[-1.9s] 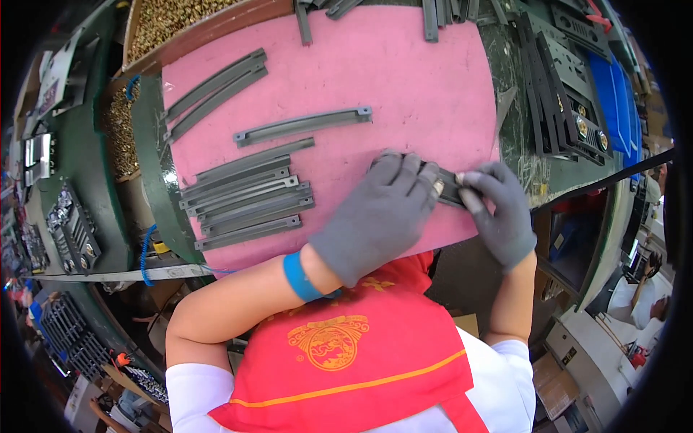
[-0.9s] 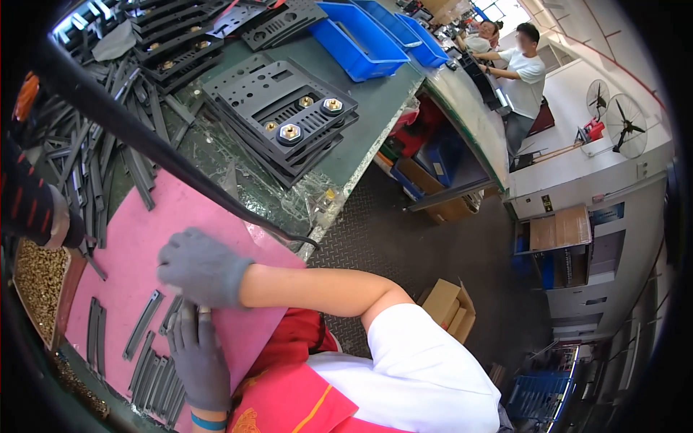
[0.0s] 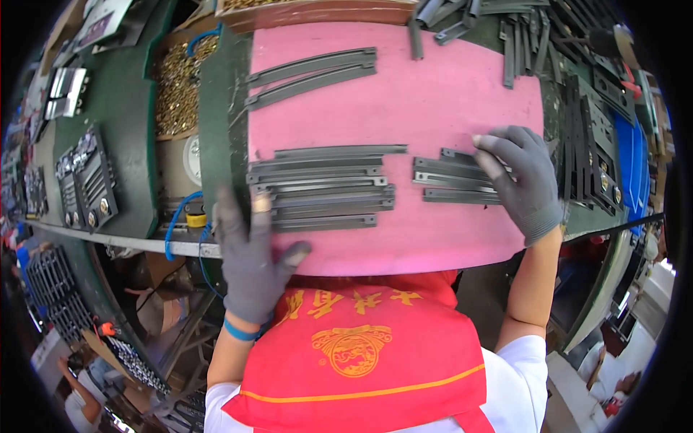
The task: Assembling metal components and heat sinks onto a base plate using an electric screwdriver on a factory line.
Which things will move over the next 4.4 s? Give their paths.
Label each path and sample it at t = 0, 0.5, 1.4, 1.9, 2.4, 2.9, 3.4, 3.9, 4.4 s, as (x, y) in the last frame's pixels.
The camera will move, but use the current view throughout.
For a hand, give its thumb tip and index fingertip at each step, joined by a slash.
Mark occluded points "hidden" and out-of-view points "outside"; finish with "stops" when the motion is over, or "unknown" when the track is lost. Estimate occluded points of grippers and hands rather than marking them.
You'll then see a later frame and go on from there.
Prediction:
gray metal panel with two terminals: (604, 152) (604, 152) (604, 152) (594, 144) (597, 151) (608, 164) (393, 201) (349, 169) (318, 171)
gray metal panel with two terminals: hidden hidden hidden hidden hidden hidden (435, 268) (509, 189) (461, 163)
gray metal strip: (471, 159) (500, 167) (500, 167) (500, 167) (500, 167) (500, 167) (500, 167) hidden hidden
gray metal strip: (340, 150) (304, 117) (314, 85) stops
left hand: (309, 244)/(260, 189) (333, 237)/(322, 190) (310, 224)/(263, 177) (356, 200)/(309, 142) (355, 203)/(310, 143) (400, 256)/(379, 169) (356, 245)/(359, 189) (273, 164)/(298, 138) (251, 192)/(232, 147)
right hand: (478, 159)/(473, 145) (354, 124)/(334, 112) (564, 172)/(570, 133) (599, 200)/(597, 171) (593, 194)/(601, 171) (588, 215)/(596, 198) (447, 298)/(437, 283) (491, 268)/(496, 215) (453, 237)/(447, 190)

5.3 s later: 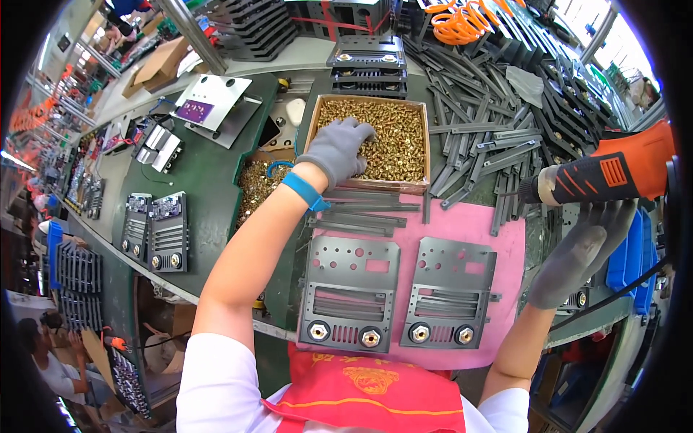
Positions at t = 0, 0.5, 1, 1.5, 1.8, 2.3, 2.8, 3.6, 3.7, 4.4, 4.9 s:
orange and black electric screwdriver: (601, 175) (595, 203) (584, 286) (569, 355) (560, 382) (562, 375) (570, 351) (570, 292) (569, 294) (568, 293) (567, 286)
gray metal panel with two terminals: (449, 292) (449, 292) (449, 292) (449, 292) (449, 292) (449, 292) (449, 292) (463, 297) stops
handful of brass screws: hidden hidden (345, 133) (439, 336) (446, 332) (450, 328) hidden hidden hidden hidden hidden
brass screw: hidden hidden hidden hidden hidden (462, 328) (484, 307) (505, 293) (505, 294) stops
left hand: (360, 162)/(368, 138) (362, 135)/(364, 126) (350, 117)/(366, 117) (459, 316)/(461, 324) (465, 311)/(470, 320) (461, 299)/(464, 320) (451, 346)/(444, 336) (442, 359)/(453, 350) stops
right hand: (606, 226)/(627, 188) (634, 212)/(625, 156) (553, 305)/(588, 217) (581, 369)/(578, 354) (585, 395)/(591, 390) (577, 386)/(587, 380) (570, 387)/(583, 382) (557, 371)/(572, 365) (555, 370)/(569, 365) (540, 367)/(555, 358) (536, 367)/(550, 355)

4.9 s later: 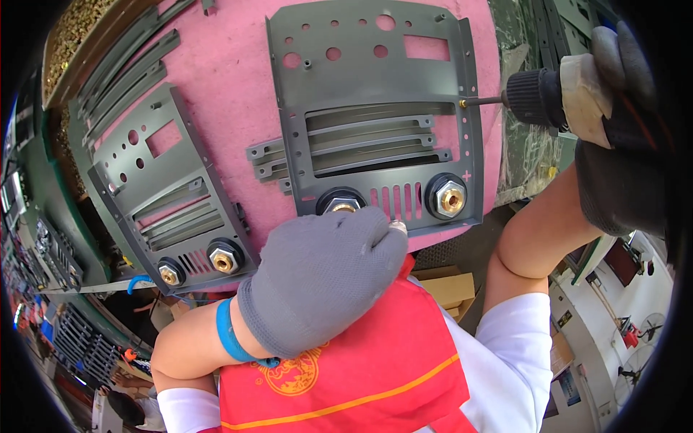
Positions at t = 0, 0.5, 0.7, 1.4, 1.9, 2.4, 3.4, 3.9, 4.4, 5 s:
orange and black electric screwdriver: (593, 101) (579, 116) (579, 131) (601, 284) (601, 271) (615, 210) (564, 168) (614, 279) (605, 283) (600, 275)
gray metal panel with two terminals: (377, 117) (339, 127) (316, 124) (316, 124) (316, 124) (316, 124) (342, 127) (327, 127) stops
handful of brass screws: hidden hidden hidden (328, 213) (327, 222) hidden hidden hidden (331, 215) (347, 227)
brass screw: (463, 103) (437, 102) (425, 114) stops
brass screw: hidden hidden hidden hidden (380, 163) (443, 130) (424, 135) (429, 140) stops
brass screw: hidden hidden hidden hidden hidden hidden hidden hidden (393, 136) (389, 160)
left hand: (374, 255)/(392, 236) (355, 255)/(366, 237) (363, 256)/(368, 228) (326, 140)/(380, 165) (312, 138)/(384, 183) (374, 266)/(372, 216) (353, 258)/(364, 236) (352, 152)/(389, 134) (337, 118)/(397, 180) (332, 149)/(400, 182)
right hand: (566, 295)/(595, 276) (563, 304)/(592, 285) (568, 305)/(598, 284) (599, 297)/(628, 274) (602, 291)/(626, 266) (594, 252)/(630, 231) (555, 306)/(588, 306) (588, 365)/(607, 365) (623, 367)/(626, 364) unknown

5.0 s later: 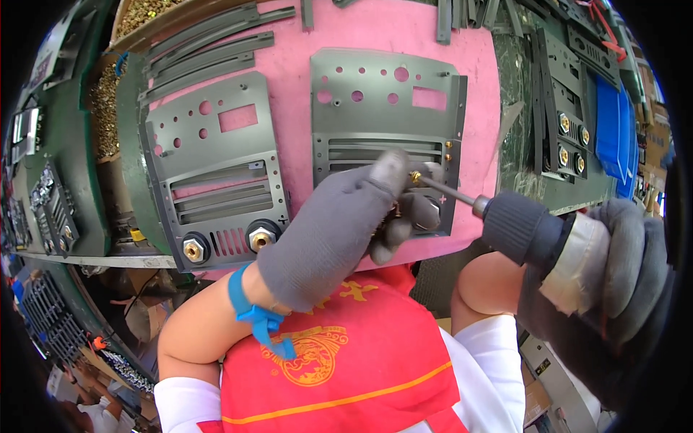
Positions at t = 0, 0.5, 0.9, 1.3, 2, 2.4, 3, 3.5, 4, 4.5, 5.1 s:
orange and black electric screwdriver: (576, 262) (556, 201) (552, 197) (571, 217) (586, 256) (580, 264) (580, 271) (581, 269) (560, 214) (562, 211) (541, 220)
gray metal panel with two terminals: (387, 139) (382, 144) (384, 149) (391, 144) (391, 144) (391, 144) (391, 144) (391, 144) (387, 147) (395, 152) (406, 145)
handful of brass screws: (390, 214) hidden hidden hidden hidden (399, 195) hidden hidden hidden hidden hidden
brass screw: (416, 176) (449, 168) (447, 175) stops
brass screw: hidden hidden hidden hidden hidden (411, 179) (416, 186) (420, 192) (455, 186) stops
left hand: (397, 151)/(428, 189) (369, 255)/(392, 235) (366, 263)/(390, 238) (400, 224)/(407, 196) (422, 135)/(429, 165) (429, 130)/(429, 176) (424, 146)/(433, 184) (422, 169)/(425, 196) (367, 259)/(398, 234) (374, 261)/(401, 237) (387, 252)/(411, 229)
right hand: (643, 281)/(648, 297) (625, 272)/(629, 281) (635, 256)/(637, 262) (636, 275)/(636, 278) (630, 315)/(630, 307) (633, 312)/(631, 298) (627, 320)/(626, 295) (624, 331)/(624, 303) (604, 331)/(603, 300) (608, 305)/(604, 275) (596, 290)/(578, 265)

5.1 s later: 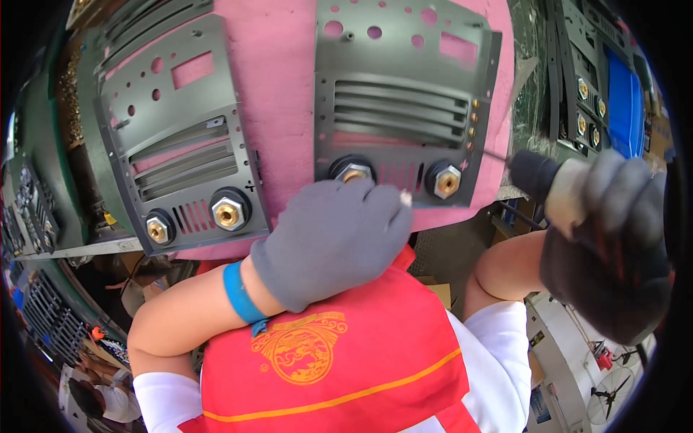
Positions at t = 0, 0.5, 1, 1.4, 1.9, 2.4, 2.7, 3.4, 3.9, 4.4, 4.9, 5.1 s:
orange and black electric screwdriver: (579, 197) (552, 267) (295, 416) (108, 421) (554, 367) (545, 355) (563, 128) (490, 80) (482, 50) (504, 36) (570, 85) (584, 96)
gray metal panel with two terminals: (182, 139) (182, 139) (182, 139) (182, 139) (182, 139) (182, 139) (216, 128) (190, 152) (183, 153) (179, 157) (176, 161) (147, 157)
gray metal panel with two terminals: (403, 95) (408, 66) stops
brass screw: hidden hidden (280, 122) (285, 131) (274, 145) (259, 165) (188, 137) (211, 128) (195, 134) (221, 130) (223, 136) (223, 136)
left hand: (381, 223)/(410, 194) (171, 159)/(225, 118) (102, 145)/(168, 155) (98, 171)/(154, 175) (92, 196)/(151, 190) (128, 231)/(188, 206) (216, 255)/(204, 233) (195, 267)/(181, 247) (193, 267)/(182, 246) (192, 266)/(185, 248) (202, 273)/(195, 253) (194, 262)/(181, 232)

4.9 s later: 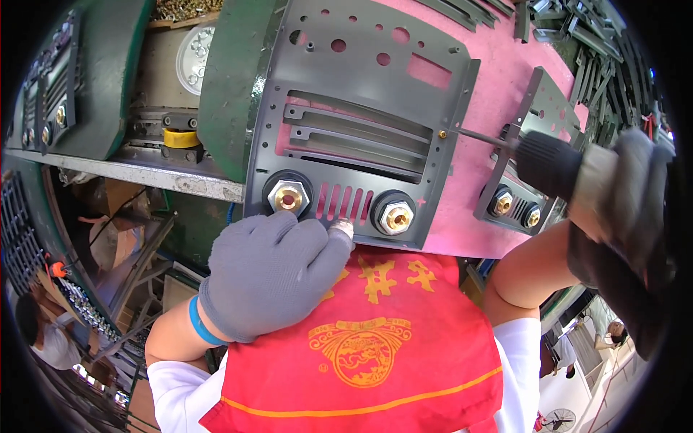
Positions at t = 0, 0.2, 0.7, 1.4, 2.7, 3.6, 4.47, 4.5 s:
orange and black electric screwdriver: (598, 193) (605, 204) (604, 268) (611, 266) (592, 261) (574, 191) (606, 259) (607, 259)
gray metal panel with two terminals: (360, 121) (369, 102) (369, 102) (369, 102) (366, 116) (373, 124) (389, 105) (389, 105)
brass screw: hidden hidden hidden hidden (433, 158) (449, 159) hidden hidden
left hand: (320, 251)/(339, 228) (373, 241)/(383, 205) (428, 114)/(442, 140) (434, 83)/(453, 126) (346, 249)/(352, 218) (335, 236)/(344, 228) (439, 130)/(455, 142) (440, 123)/(454, 139)
right hand: (659, 240)/(657, 241) (658, 257)/(654, 259) (628, 367)/(622, 358) unknown

